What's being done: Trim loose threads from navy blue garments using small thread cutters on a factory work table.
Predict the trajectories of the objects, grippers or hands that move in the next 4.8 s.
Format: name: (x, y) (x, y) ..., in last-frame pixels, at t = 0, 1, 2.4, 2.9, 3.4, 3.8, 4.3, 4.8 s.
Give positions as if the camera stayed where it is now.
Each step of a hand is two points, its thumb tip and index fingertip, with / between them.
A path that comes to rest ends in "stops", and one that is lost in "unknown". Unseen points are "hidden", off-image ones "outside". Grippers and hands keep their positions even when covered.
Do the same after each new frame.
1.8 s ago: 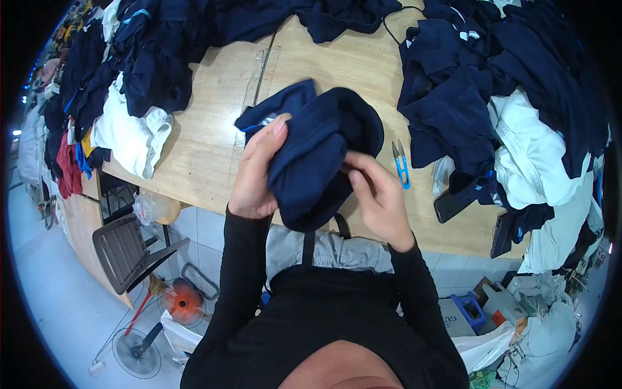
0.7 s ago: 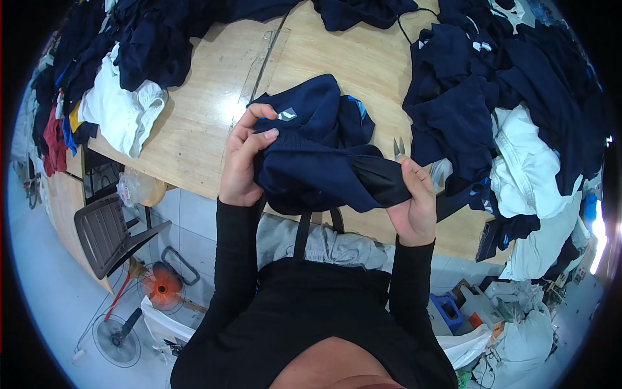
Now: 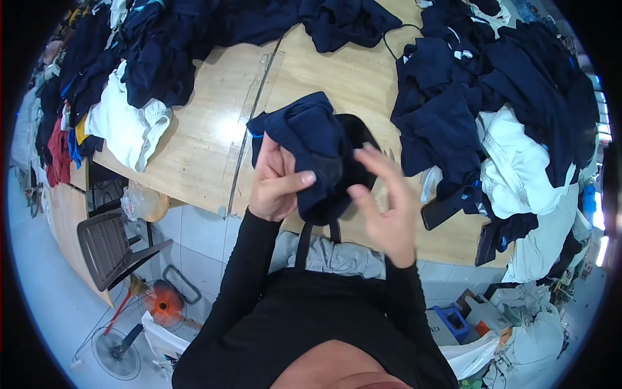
navy shorts with blue trim: (316, 154) (281, 156) (465, 81) stops
navy shorts with blue trim: (348, 21) (348, 21) (348, 21) (310, 88) (291, 126) (295, 132) (297, 130) (295, 127)
blue-handled thread snips: (393, 175) (393, 175) (393, 175) (393, 175) (411, 188) (399, 192) (357, 167) (426, 191)
left hand: (307, 179)/(292, 115) (213, 159)/(217, 137) (326, 40)/(327, 20) (276, 148)/(261, 136) (217, 145)/(199, 130) (231, 155)/(208, 142) (234, 148)/(227, 139) (268, 153)/(268, 145)
right hand: (363, 180)/(370, 159) (385, 201)/(398, 179) (474, 182)/(464, 158) (397, 202)/(408, 193) (416, 191)/(418, 187) (389, 197)/(397, 181) (337, 165)/(345, 159) (411, 181)/(412, 181)

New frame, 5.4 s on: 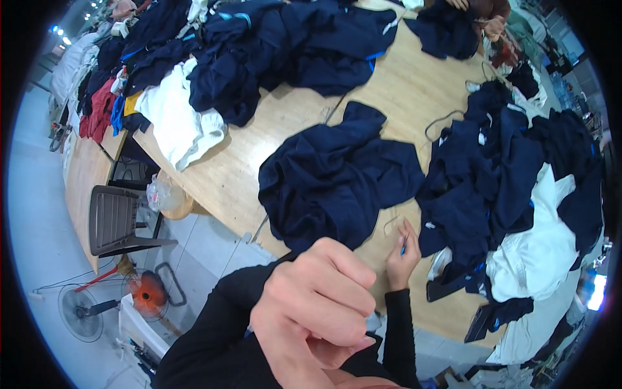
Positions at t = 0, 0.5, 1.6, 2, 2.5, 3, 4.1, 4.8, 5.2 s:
blue-handled thread snips: (403, 247) (398, 246) (399, 246) (397, 249) (393, 245) (403, 255) (397, 251) (398, 249) (378, 242)
right hand: (399, 239)/(400, 225) (394, 243)/(398, 229) (394, 245)/(399, 228) (393, 245)/(398, 229) (393, 243)/(396, 229) (398, 241)/(403, 230) (394, 243)/(397, 232) (398, 239)/(401, 229) (364, 236)/(370, 222)

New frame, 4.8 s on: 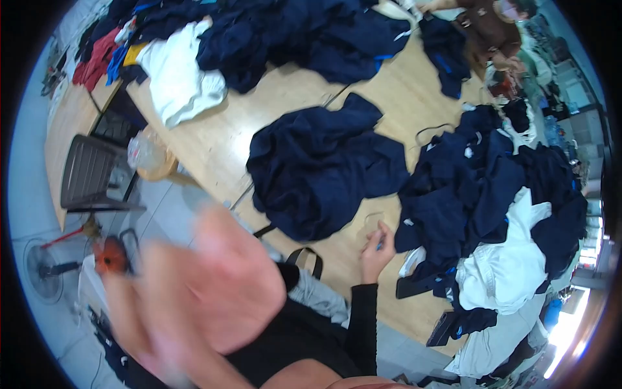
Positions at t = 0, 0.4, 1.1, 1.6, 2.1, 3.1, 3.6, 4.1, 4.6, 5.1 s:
navy shorts with blue trim: (324, 167) (326, 167) (341, 186) (347, 209) (348, 209) (350, 197) (350, 202) (346, 194) (349, 192) (357, 193)
blue-handled thread snips: (381, 242) (371, 230) (436, 248) (457, 284) (455, 288) (417, 281) (417, 284) (391, 260) (424, 275) (378, 271)
left hand: (123, 311)/(144, 320) (254, 156)/(257, 132) (247, 150)/(265, 145) (220, 142)/(238, 146) (226, 143)/(237, 158) (254, 150)/(281, 139) (245, 148)/(280, 138) (279, 179)/(279, 177) (318, 210)/(318, 216) (331, 220)/(340, 224)
right hand: (380, 234)/(384, 225) (352, 221)/(359, 210) (434, 248)/(426, 240) (459, 272)/(447, 279) (460, 276)/(447, 285) (427, 266)/(430, 267) (425, 269)/(428, 269) (396, 247)/(392, 247) (422, 263)/(417, 255) (356, 249)/(371, 235)

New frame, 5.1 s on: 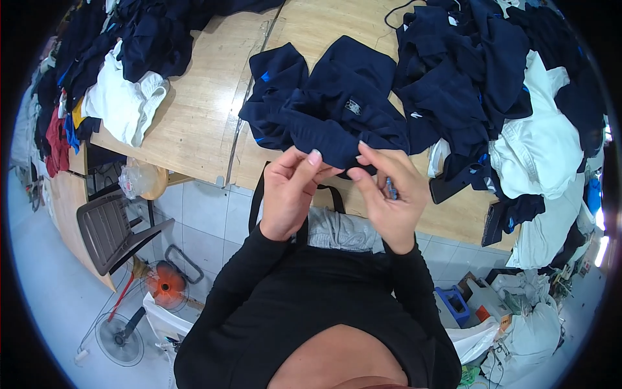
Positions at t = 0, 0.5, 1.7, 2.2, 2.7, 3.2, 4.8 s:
blue-handled thread snips: (391, 188) (384, 189) (364, 180) (363, 179) (402, 171) (472, 183) hidden
left hand: (311, 151)/(324, 150) (331, 166)/(334, 173) (333, 174)/(329, 181) (335, 174)/(331, 181) (319, 161)/(336, 175) (290, 159)/(298, 154) unknown
right hand: (355, 171)/(364, 149) (361, 172)/(365, 168) (351, 178)/(371, 179) (349, 177)/(368, 176) (368, 165)/(393, 153) (452, 161)/(452, 161) (390, 146)/(395, 143)

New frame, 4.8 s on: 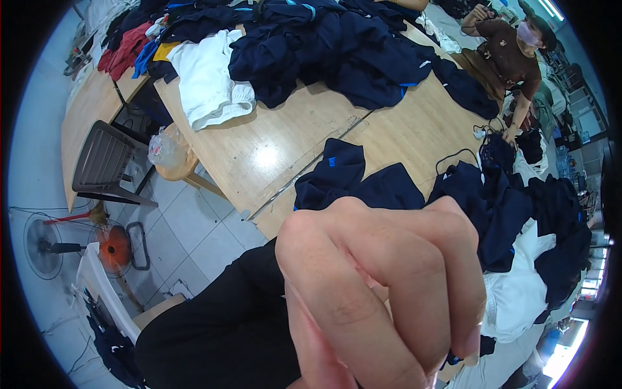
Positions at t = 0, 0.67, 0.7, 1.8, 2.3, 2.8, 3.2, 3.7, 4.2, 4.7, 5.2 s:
navy shorts with blue trim: (355, 180) (371, 215) (368, 217) (382, 228) (376, 208) (356, 212) (394, 207) (413, 229) (414, 244) (424, 238) (370, 212)
blue-handled thread snips: hidden (392, 271) (391, 273) (438, 297) (402, 293) (410, 305) (373, 286) (422, 292) (436, 301) (454, 312) (429, 295)
left hand: outside (320, 205)/(320, 199) (317, 205)/(317, 198) (290, 187)/(283, 187) (278, 218)/(283, 199) (287, 235)/(274, 207) (346, 266)/(371, 231) (358, 226)/(363, 219) (338, 211)/(336, 220) (321, 260)/(328, 244) (344, 254)/(321, 252)
right hand: (387, 261)/(392, 261) (392, 260)/(395, 259) (391, 261)/(394, 260) (425, 291)/(441, 275) (395, 293)/(406, 278) (392, 296)/(396, 295) (355, 273)/(367, 258) (412, 276)/(408, 275) (422, 283)/(421, 285) (439, 300)/(443, 299) (424, 284)/(419, 280)

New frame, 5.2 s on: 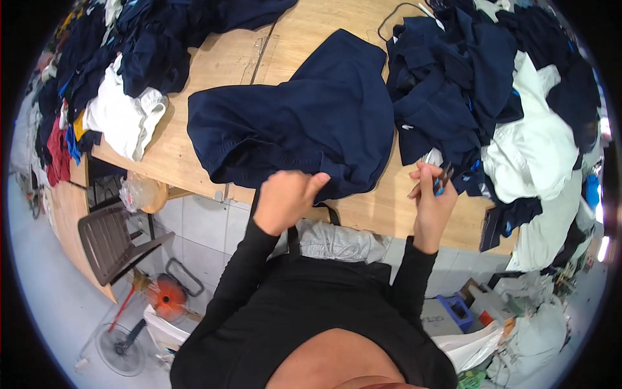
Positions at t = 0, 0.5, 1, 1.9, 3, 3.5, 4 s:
navy shorts with blue trim: (306, 126) (289, 123) (282, 143) (301, 117) (284, 109) stops
blue-handled thread snips: (441, 181) (421, 191) (405, 167) (436, 195) (405, 174) (402, 165) (370, 160)
left hand: (323, 179)/(301, 190) (292, 179)/(280, 111) (211, 207)/(229, 124) (312, 155)/(307, 126) (253, 153)/(250, 147) (271, 132)/(270, 117) (282, 149)/(280, 141)
right hand: (430, 170)/(423, 167) (398, 178)/(402, 153) (388, 162)/(384, 152) (422, 184)/(417, 182) (393, 165)/(389, 164) (389, 158)/(385, 155) (350, 154)/(350, 151)

